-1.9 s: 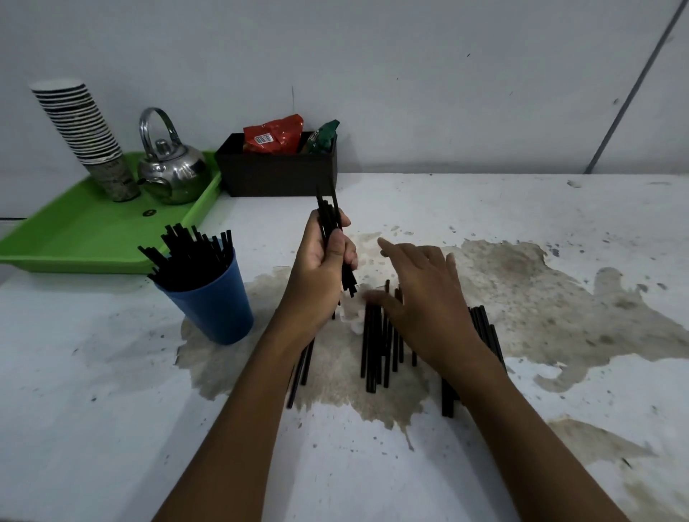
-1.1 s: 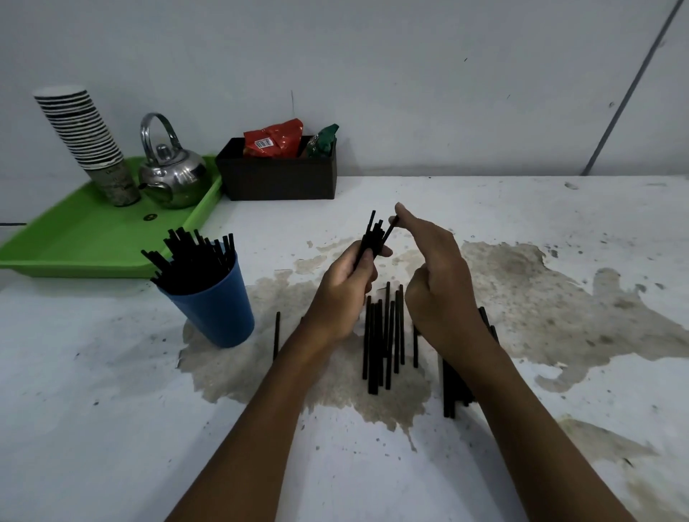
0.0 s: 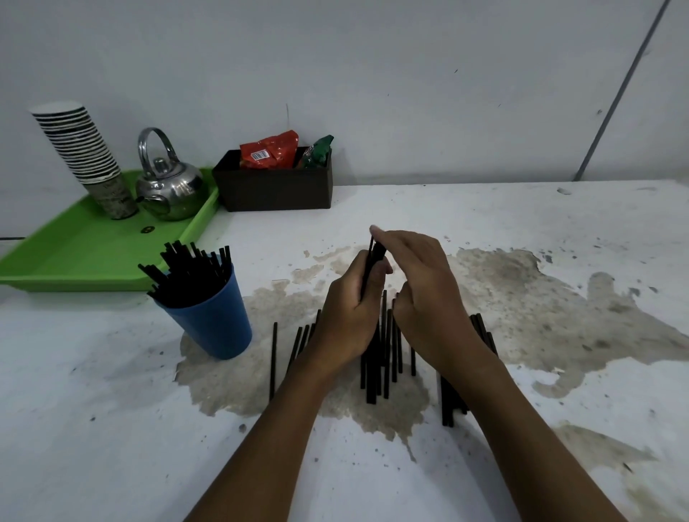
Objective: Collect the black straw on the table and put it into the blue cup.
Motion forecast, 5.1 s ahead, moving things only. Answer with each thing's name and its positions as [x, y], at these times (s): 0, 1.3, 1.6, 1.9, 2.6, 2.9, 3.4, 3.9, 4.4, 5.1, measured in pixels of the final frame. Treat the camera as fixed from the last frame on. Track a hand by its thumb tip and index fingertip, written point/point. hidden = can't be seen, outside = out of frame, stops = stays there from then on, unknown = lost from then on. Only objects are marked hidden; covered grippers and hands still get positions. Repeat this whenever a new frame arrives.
bundle of black straws: [370, 266] [142, 248] [195, 274] hidden hidden hidden hidden hidden hidden hidden
bundle of black straws: [465, 375] [465, 375] [465, 375] [465, 375] [465, 375] [473, 376] [476, 368] [482, 366] [457, 361] [483, 324]
left hand: [382, 256]/[396, 263] [149, 231]/[154, 219] [214, 265]/[189, 219] [207, 268]/[118, 193] [363, 300]/[368, 295] [412, 317]/[425, 313] [386, 306]/[394, 298] [386, 308]/[393, 300] [384, 308]/[391, 299] [375, 293]/[382, 281]
right hand: [419, 291]/[383, 227] [195, 332]/[227, 271] [189, 338]/[222, 274] [241, 342]/[265, 269] [454, 320]/[465, 335] [433, 337]/[489, 351] [451, 333]/[477, 346] [464, 332]/[496, 346] [457, 340]/[456, 352] [458, 286]/[456, 296]

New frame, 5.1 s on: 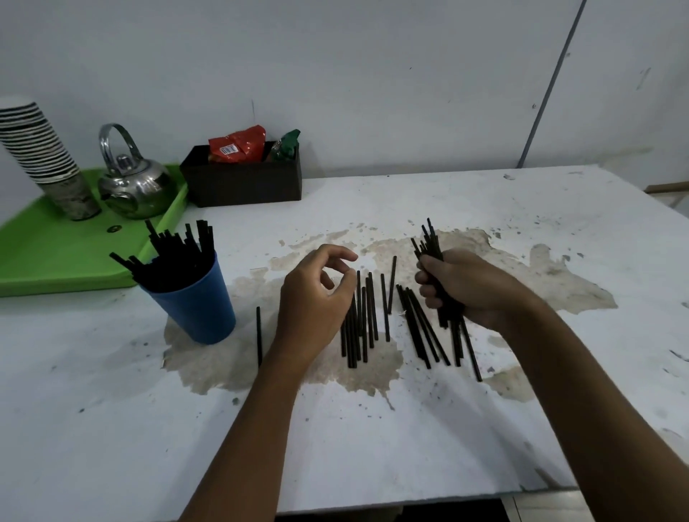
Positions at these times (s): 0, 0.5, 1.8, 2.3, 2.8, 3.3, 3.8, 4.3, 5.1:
bundle of black straws: [444, 286] [362, 227] [325, 227] [323, 244] [324, 245] [307, 237] [232, 175] [198, 201] [185, 241]
blue plastic cup: [197, 301] [197, 301] [197, 301] [197, 301] [197, 301] [197, 301] [197, 301] [186, 302] [181, 306]
left hand: [350, 270]/[355, 259] [328, 247]/[339, 227] [301, 144]/[311, 123] [342, 179]/[352, 184] [351, 176]/[357, 178] [280, 154]/[299, 145] [176, 255]/[120, 172] [223, 307]/[172, 257] [215, 305]/[162, 264]
right hand: [422, 259]/[420, 268] [355, 208]/[352, 219] [314, 213]/[310, 229] [305, 235]/[300, 238] [306, 237]/[301, 241] [289, 211]/[295, 229] [213, 121]/[196, 130] [185, 165]/[157, 159] [161, 225]/[185, 163]

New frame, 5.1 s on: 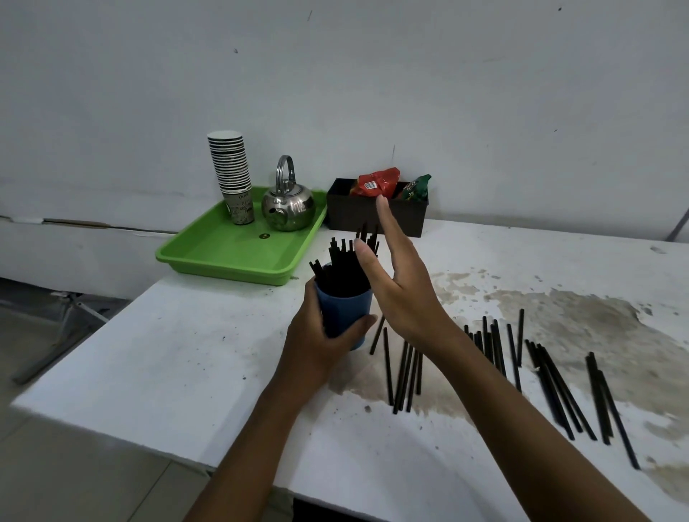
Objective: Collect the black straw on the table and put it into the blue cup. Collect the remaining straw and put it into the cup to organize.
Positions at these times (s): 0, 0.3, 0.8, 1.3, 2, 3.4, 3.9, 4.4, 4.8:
bundle of black straws: [488, 350] [488, 350] [488, 350] [488, 350] [530, 369] [568, 375] [568, 374] [569, 373] [558, 367]
blue plastic cup: [344, 311] [346, 305] [349, 288] stops
left hand: [376, 317]/[341, 273] [379, 310]/[340, 265] [369, 318]/[325, 273] [410, 365]/[393, 325] [508, 359]/[510, 349] [573, 376]/[518, 357] [557, 367]/[526, 356] [549, 357]/[535, 353] [536, 362]/[524, 367]
right hand: [358, 243]/[381, 196] [358, 244]/[364, 207] [411, 277]/[404, 253] [480, 340]/[458, 310] [548, 328]/[542, 297] [598, 341]/[583, 298] [602, 338]/[589, 298] [600, 332]/[588, 297] [596, 339]/[570, 307]

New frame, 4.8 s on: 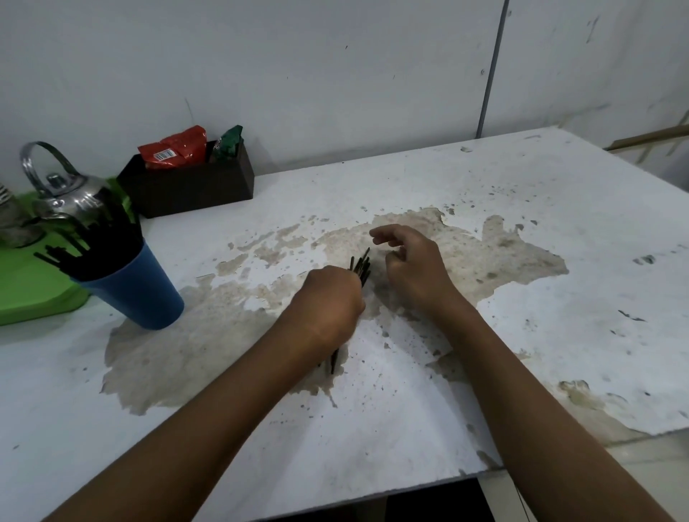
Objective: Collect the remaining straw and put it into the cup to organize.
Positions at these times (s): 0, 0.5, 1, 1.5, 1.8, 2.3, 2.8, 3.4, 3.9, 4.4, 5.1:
bundle of black straws: [347, 301] [336, 297] [318, 252] [288, 239] [268, 251] [245, 243] [256, 253] [206, 248] [216, 247] [230, 244] [228, 252]
single black straw: hidden hidden [347, 307] [347, 307] [347, 307] [349, 310] [346, 299] [307, 257] [302, 251] [255, 180] [246, 198]
single black straw: hidden hidden hidden [319, 248] [319, 248] [319, 248] [319, 248] [294, 256] [297, 249] [254, 195] [247, 204]
left hand: [350, 297]/[342, 305] [345, 284]/[336, 289] [324, 246]/[330, 240] [289, 234]/[309, 230] [268, 234]/[283, 233] [256, 220]/[270, 234] [277, 227]/[273, 272] [221, 227]/[243, 232] [227, 230]/[249, 232] [240, 229]/[262, 233] [247, 234]/[262, 233]
right hand: [398, 256]/[372, 233] [402, 255]/[376, 230] [399, 254]/[374, 230] [392, 262]/[362, 244] [388, 266]/[358, 249] [330, 298]/[336, 281] [340, 303]/[344, 297] [293, 253]/[294, 240] [309, 242]/[298, 247] [238, 176]/[240, 195] [237, 206]/[236, 219]

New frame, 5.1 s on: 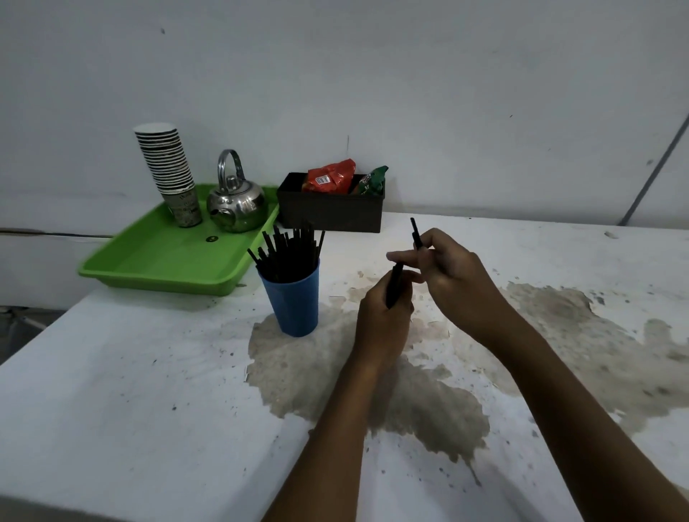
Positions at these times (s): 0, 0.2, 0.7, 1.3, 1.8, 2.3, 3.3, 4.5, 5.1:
bundle of black straws: [393, 288] [382, 278] [211, 201] [240, 205] [265, 227] [229, 208] [272, 247] hidden hidden
single black straw: [418, 242] [439, 225] [363, 202] [316, 233] hidden hidden hidden hidden hidden
single black straw: [419, 249] [434, 242] [347, 219] [311, 238] hidden hidden hidden hidden hidden
left hand: [407, 275]/[430, 280] [401, 257]/[420, 257] [209, 147]/[254, 147] [220, 159]/[264, 162] [286, 197]/[311, 212] [221, 161]/[262, 162] [257, 207]/[300, 212] [305, 153]/[340, 179] [322, 233]/[327, 212]
right hand: [418, 250]/[413, 262] [434, 225]/[425, 236] [354, 199]/[349, 199] [306, 244]/[312, 231] [294, 268]/[307, 212] [281, 278]/[308, 223] [277, 303]/[308, 248] [284, 303]/[309, 252] [284, 301]/[309, 250]

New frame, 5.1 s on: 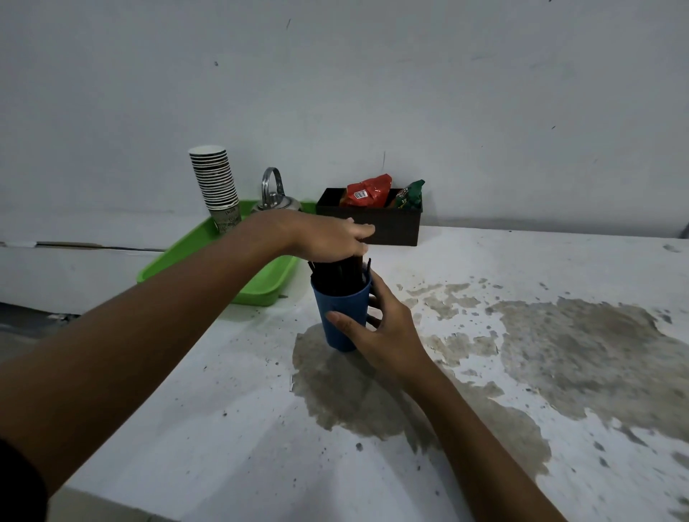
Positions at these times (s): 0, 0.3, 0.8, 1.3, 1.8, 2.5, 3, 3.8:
blue plastic cup: [342, 312] [342, 312] [342, 312] [342, 312] [344, 314] [471, 244] [450, 204] [451, 209]
left hand: [367, 245]/[370, 224] [386, 237]/[386, 236] [381, 247]/[397, 238] [385, 240]/[399, 223] [372, 247]/[379, 239] [406, 266]/[413, 257] [428, 270]/[422, 260] [434, 272]/[428, 259]
right hand: [331, 311]/[355, 262] [331, 314]/[354, 263] [330, 312]/[353, 266] [331, 314]/[352, 270] [333, 312]/[355, 265] [460, 239]/[487, 219] [436, 201]/[465, 186] [480, 259]/[492, 233]

